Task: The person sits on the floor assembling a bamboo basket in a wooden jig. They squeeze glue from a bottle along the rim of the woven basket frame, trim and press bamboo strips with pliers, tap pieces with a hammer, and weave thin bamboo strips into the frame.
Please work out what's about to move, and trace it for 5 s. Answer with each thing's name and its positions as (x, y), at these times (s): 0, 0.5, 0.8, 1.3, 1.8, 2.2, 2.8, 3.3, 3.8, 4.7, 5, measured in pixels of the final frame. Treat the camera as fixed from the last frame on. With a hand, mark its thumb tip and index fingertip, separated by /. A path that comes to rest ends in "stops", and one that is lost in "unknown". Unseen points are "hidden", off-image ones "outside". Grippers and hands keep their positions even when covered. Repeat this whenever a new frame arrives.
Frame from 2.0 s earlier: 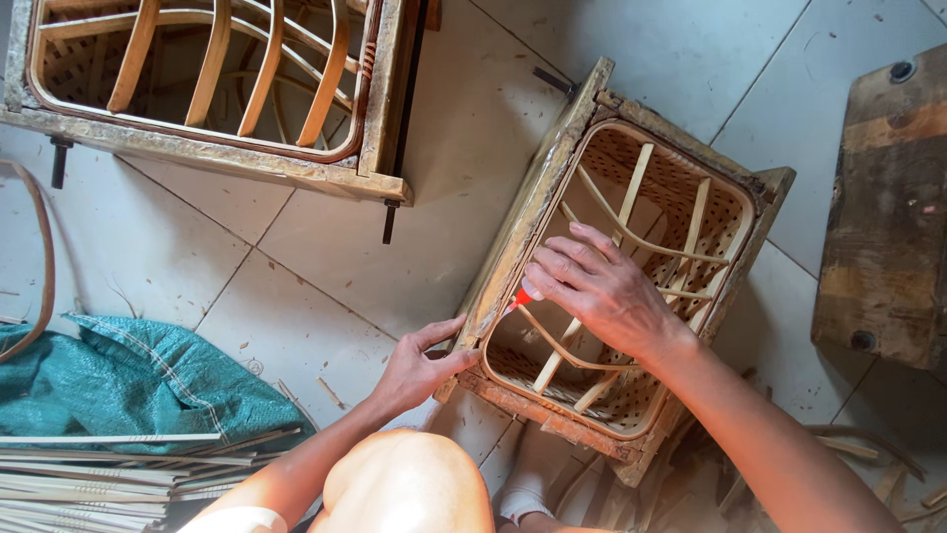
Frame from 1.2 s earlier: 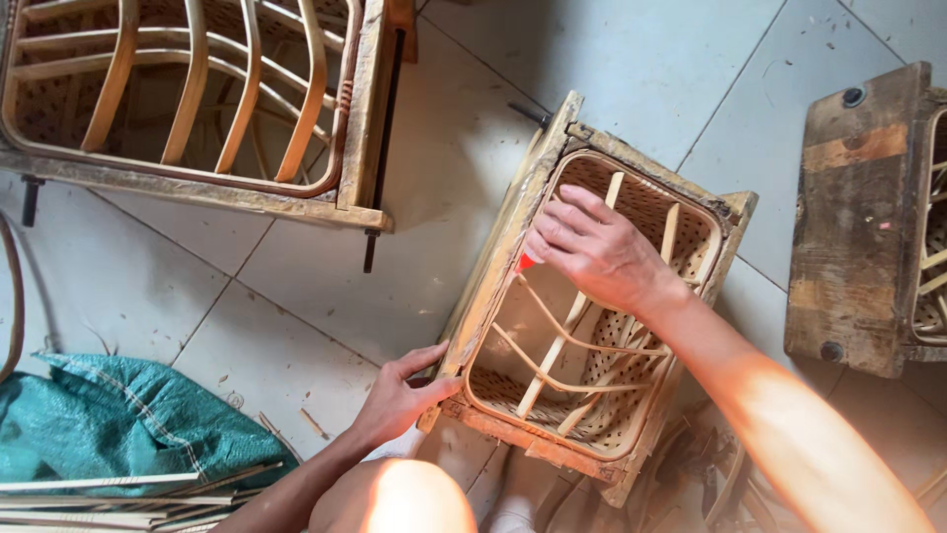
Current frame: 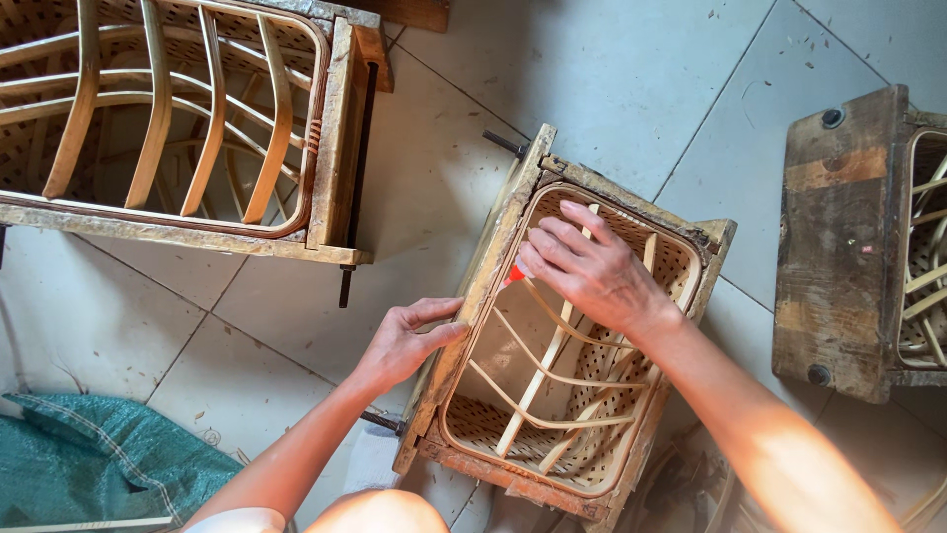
wooden jig holding a woven bamboo basket: (570, 338) (556, 342) (552, 346) (550, 344) (553, 345) (556, 343) (558, 340) (548, 347) (538, 350) (544, 362) (706, 245)
small glue bottle with red nozzle: (524, 268) (609, 221) (775, 373) (739, 368) (654, 283) (560, 218) (546, 207) (626, 174) (714, 371) (695, 369) (695, 369)
left hand: (460, 332)/(463, 306) (456, 335)/(461, 308) (442, 255)/(451, 251) (486, 191)/(498, 206) (487, 196)/(499, 204) (487, 196)/(502, 201) (487, 199)/(499, 199) (481, 202)/(491, 203) (499, 155)/(519, 179) (499, 140)/(513, 139) (475, 134)/(543, 58)
right hand: (545, 262)/(527, 246) (619, 233)/(619, 205) (750, 367)/(762, 361) (721, 364)/(739, 361) (653, 290)/(667, 262) (581, 211)/(565, 193) (560, 201)/(548, 184) (630, 190)/(640, 162) (697, 364)/(710, 362) (734, 309)/(684, 299) outside/(922, 377)

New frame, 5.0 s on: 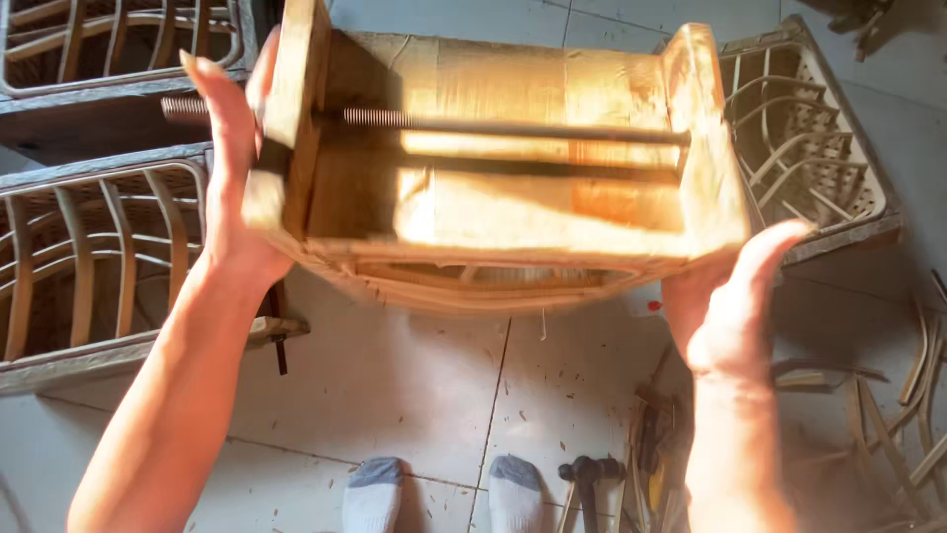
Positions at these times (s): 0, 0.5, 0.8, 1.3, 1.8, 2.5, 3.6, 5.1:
wooden jig holding a woven bamboo basket: (496, 170) (441, 291) (422, 297) (438, 295) (443, 286) (438, 302) (431, 299) (408, 291)
knife with dark blade and long wooden handle: hidden (733, 475) (733, 475) (725, 466) (684, 480) (551, 485) (353, 486) (338, 267)
left hand: (233, 129)/(302, 85) (355, 434)/(354, 417) (353, 470)/(347, 443) (441, 440)/(435, 389) (454, 447)/(443, 420) (467, 461)/(497, 416) (329, 424)/(331, 388) (353, 403)/(337, 364)
right hand: (799, 244)/(692, 202) (511, 472)/(521, 461) (585, 480)/(587, 464) (724, 458)/(736, 447) (677, 499)/(694, 461) (550, 496)/(543, 456) (382, 495)/(383, 456) (369, 314)/(372, 300)

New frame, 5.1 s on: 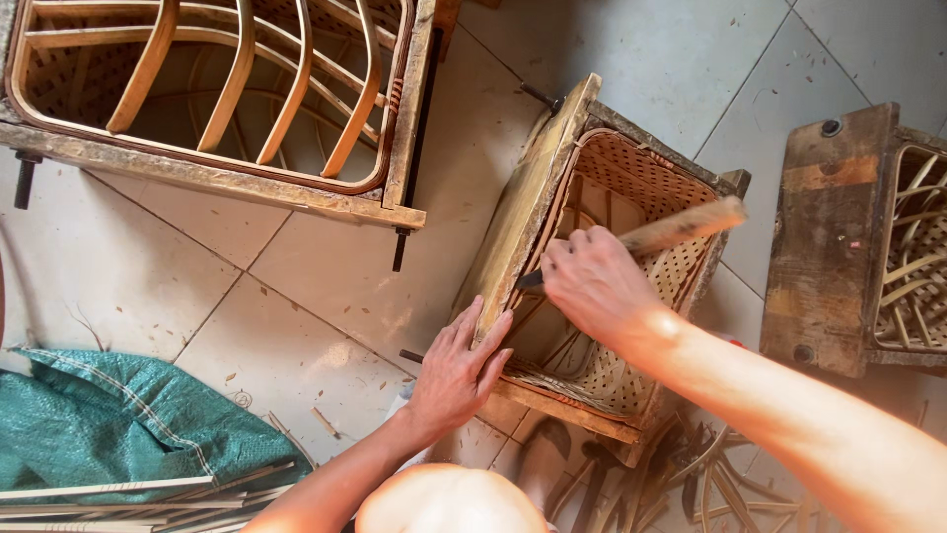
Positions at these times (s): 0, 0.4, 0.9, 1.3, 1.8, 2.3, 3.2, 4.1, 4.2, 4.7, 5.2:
knife with dark blade and long wooden handle: (621, 246) (514, 184) (747, 242) (745, 198) (742, 124) (738, 114) (835, 257) (766, 349) (757, 385) (759, 369) (725, 383)
left hand: (503, 355)/(506, 314) (518, 333)/(474, 264) (546, 306)/(505, 240) (549, 244)/(528, 193) (545, 245)/(531, 193) (544, 248)/(529, 193) (665, 208)/(667, 131) (682, 205)/(680, 157) (684, 233)/(695, 203) (677, 326)/(659, 295) (683, 326)/(668, 294)
right hand: (569, 283)/(576, 270) (510, 222)/(525, 227) (723, 240)/(722, 217) (723, 195)/(719, 181) (672, 133)/(663, 134) (668, 140)/(663, 134) (769, 228)/(766, 225) (760, 301)/(749, 306) (744, 331)/(731, 332) (735, 315)/(730, 335) (708, 339)/(697, 325)

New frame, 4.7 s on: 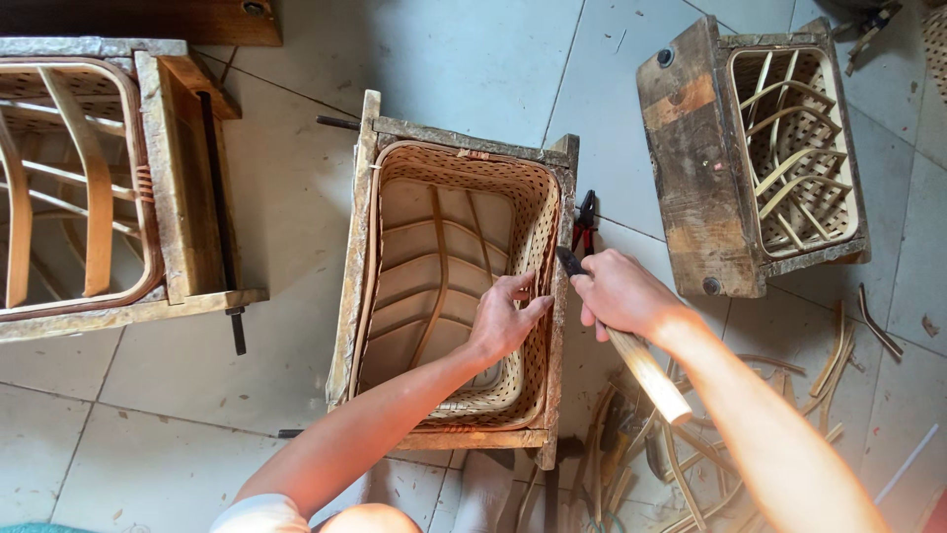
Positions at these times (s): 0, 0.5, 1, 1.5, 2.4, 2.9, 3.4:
knife with dark blade and long wooden handle: (614, 326) (602, 345) (662, 398) (601, 509) (601, 500) (568, 491) (554, 481)
left hand: (548, 301)/(529, 273) (547, 300)/(531, 271) (579, 344)/(527, 275) (546, 370)/(517, 313) (456, 467)/(481, 417) (397, 459)/(414, 416) (376, 458)/(410, 427)
right hand: (575, 278)/(582, 298) (572, 306)/(565, 293) (642, 363)/(638, 335) (577, 486)/(565, 460) (577, 477)/(571, 446) (539, 490)/(503, 444) (520, 479)/(482, 431)

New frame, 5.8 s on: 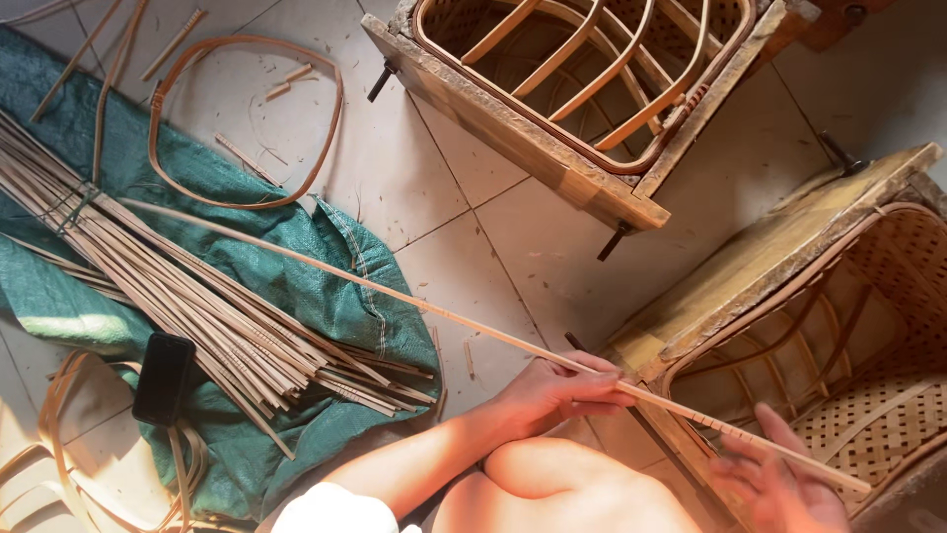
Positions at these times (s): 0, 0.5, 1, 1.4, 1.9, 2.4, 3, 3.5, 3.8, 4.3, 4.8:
long thin bamboo strip: (496, 335) (540, 361) (527, 512) outside outside (707, 481) (667, 475) (646, 482) (633, 510) (622, 496) (612, 498)
left hand: (590, 371)/(601, 369) (298, 220)/(292, 209) (472, 143)/(476, 104) (733, 389)/(762, 371) (557, 364)/(573, 313) (795, 291)/(880, 233) (750, 289)/(817, 229) (631, 449)/(584, 402) (609, 479)/(579, 434) outside outside

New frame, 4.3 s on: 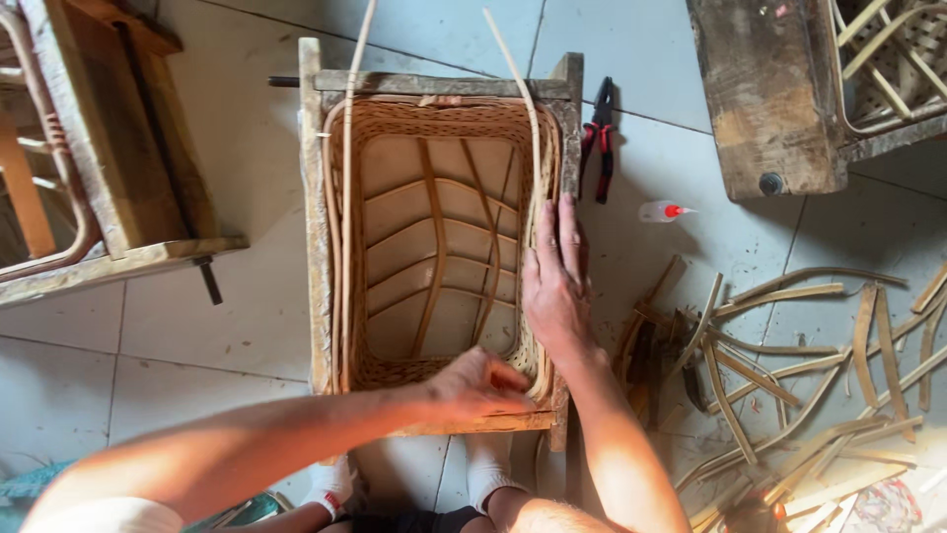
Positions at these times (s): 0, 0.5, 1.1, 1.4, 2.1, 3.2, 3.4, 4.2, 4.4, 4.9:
wooden jig holding a woven bamboo basket: (441, 249) (441, 249) (441, 249) (441, 249) (441, 249) (432, 264) (430, 264) (431, 267) (444, 263) (447, 254)
knife with dark blade and long wooden handle: hidden hidden hidden hidden hidden (712, 423) (695, 424) (661, 428) hidden hidden
long thin bamboo strip: (436, 394) (430, 404) (448, 406) (453, 407) (451, 404) (427, 414) (428, 413) (431, 413) (441, 406) (451, 395)
left hand: (524, 405)/(524, 394) (533, 413)/(532, 404) (455, 90)/(464, 85) (452, 141)/(454, 132) (469, 144)/(474, 93) (495, 127)/(466, 81) (496, 125)/(463, 83) (497, 125)/(464, 84) (508, 121)/(469, 83) (520, 117)/(484, 76)
right hand: (531, 249)/(548, 200) (533, 254)/(549, 205) (521, 260)/(570, 204) (532, 267)/(585, 226) (545, 170)/(578, 152) (717, 401)/(721, 389) (651, 406)/(661, 397) (624, 432)/(628, 417) (640, 363)/(647, 351) (693, 256)/(698, 258)

